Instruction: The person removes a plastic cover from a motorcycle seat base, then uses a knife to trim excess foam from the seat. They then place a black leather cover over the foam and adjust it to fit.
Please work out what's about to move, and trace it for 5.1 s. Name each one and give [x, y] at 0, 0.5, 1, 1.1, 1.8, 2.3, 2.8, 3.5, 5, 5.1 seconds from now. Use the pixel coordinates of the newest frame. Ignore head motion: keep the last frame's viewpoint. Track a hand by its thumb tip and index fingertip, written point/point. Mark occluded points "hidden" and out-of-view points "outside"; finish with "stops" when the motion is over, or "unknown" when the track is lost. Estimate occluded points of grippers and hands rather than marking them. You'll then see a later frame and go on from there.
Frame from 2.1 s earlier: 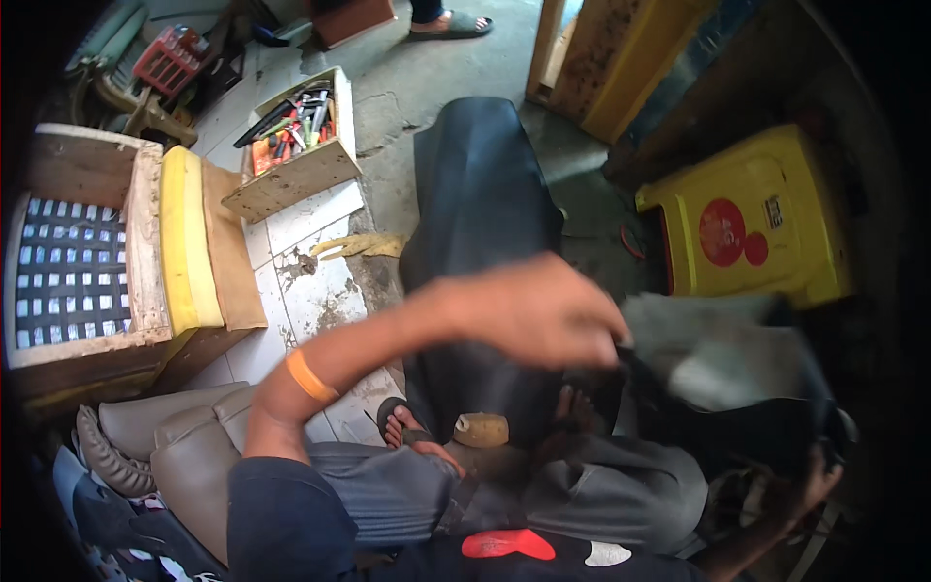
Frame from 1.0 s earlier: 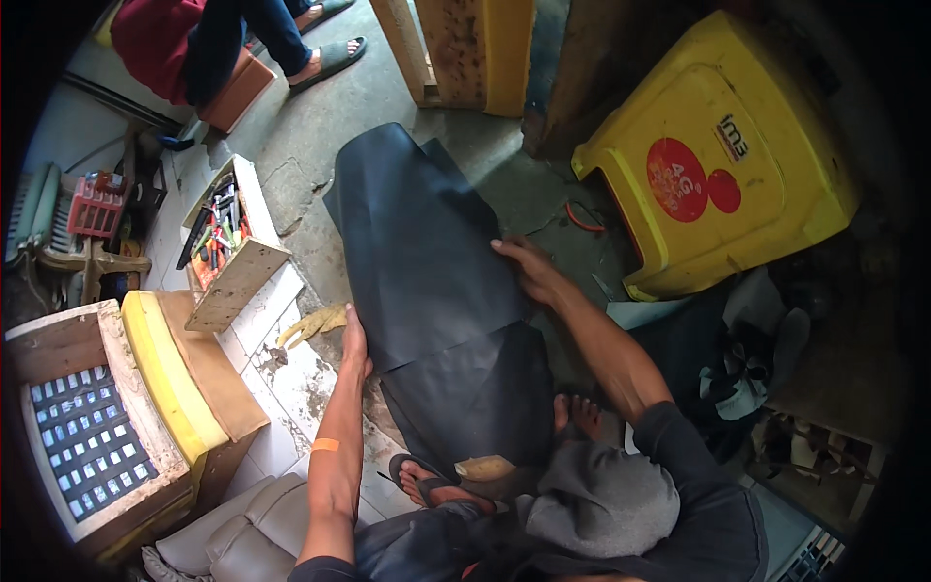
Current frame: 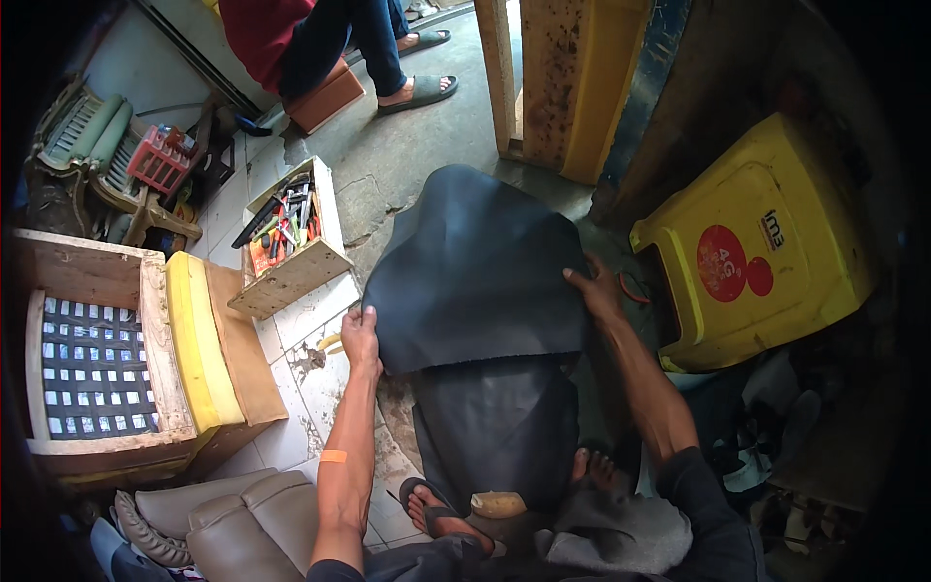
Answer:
left hand: [371, 309]/[367, 311] [391, 342]/[383, 337] [407, 338]/[389, 335] [432, 335]/[408, 330] [453, 336]/[427, 304] [484, 340]/[480, 306] [485, 336]/[476, 303] [466, 335]/[460, 303] [478, 334]/[473, 301] [473, 333]/[469, 300]
right hand: [565, 274]/[581, 255] [575, 310]/[590, 290] [544, 327]/[549, 305] [550, 329]/[551, 315] [516, 344]/[528, 303] [489, 342]/[489, 307] [498, 361]/[501, 327] [557, 467]/[568, 434] [550, 444]/[566, 417] [587, 451]/[608, 419]

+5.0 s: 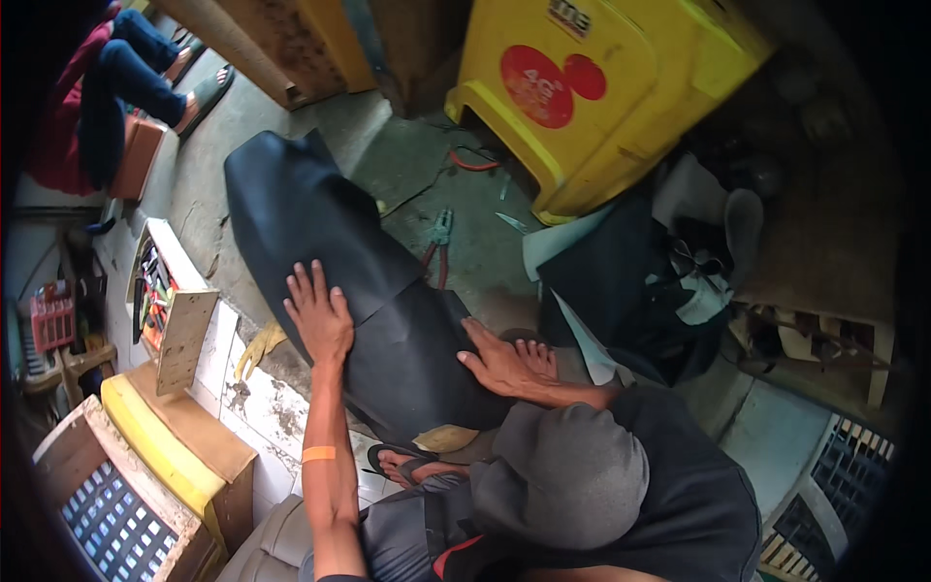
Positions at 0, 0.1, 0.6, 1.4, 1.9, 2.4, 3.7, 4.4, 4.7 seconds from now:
large black leather offcut with grey backing: [611, 298] [611, 298] [693, 282] [762, 192] outside [266, 8] hidden [751, 318] [733, 291]
left hand: [335, 290]/[315, 262] [331, 292]/[311, 264] [369, 287]/[348, 254] [715, 371]/[681, 241] unknown
right hand: [464, 358]/[469, 321] [505, 348]/[510, 305] [801, 238]/[810, 215] unknown

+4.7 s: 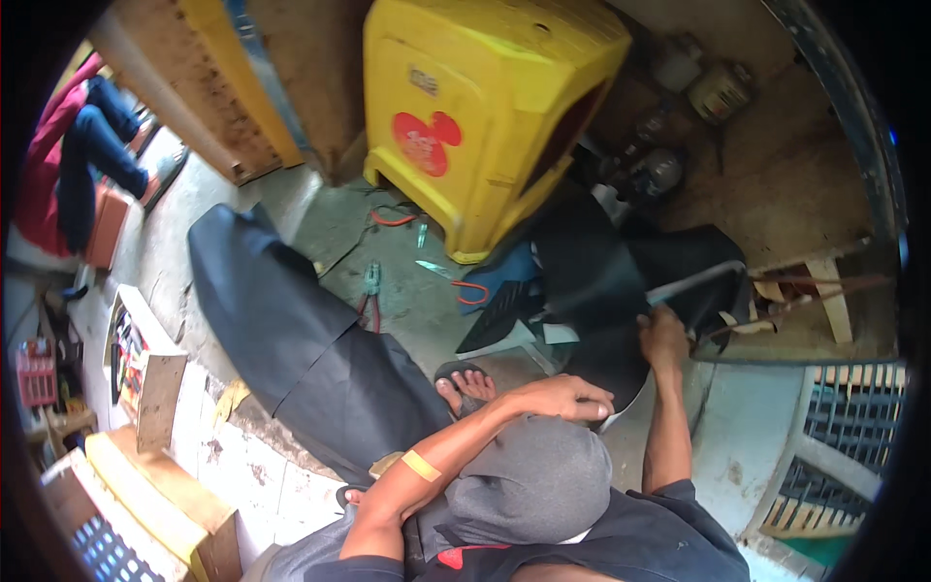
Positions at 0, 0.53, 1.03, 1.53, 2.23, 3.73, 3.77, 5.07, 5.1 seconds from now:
left hand: [595, 423]/[600, 417] outside outside unknown
right hand: [639, 322]/[651, 317] [278, 367]/[263, 356] [263, 517]/[244, 522] outside unknown

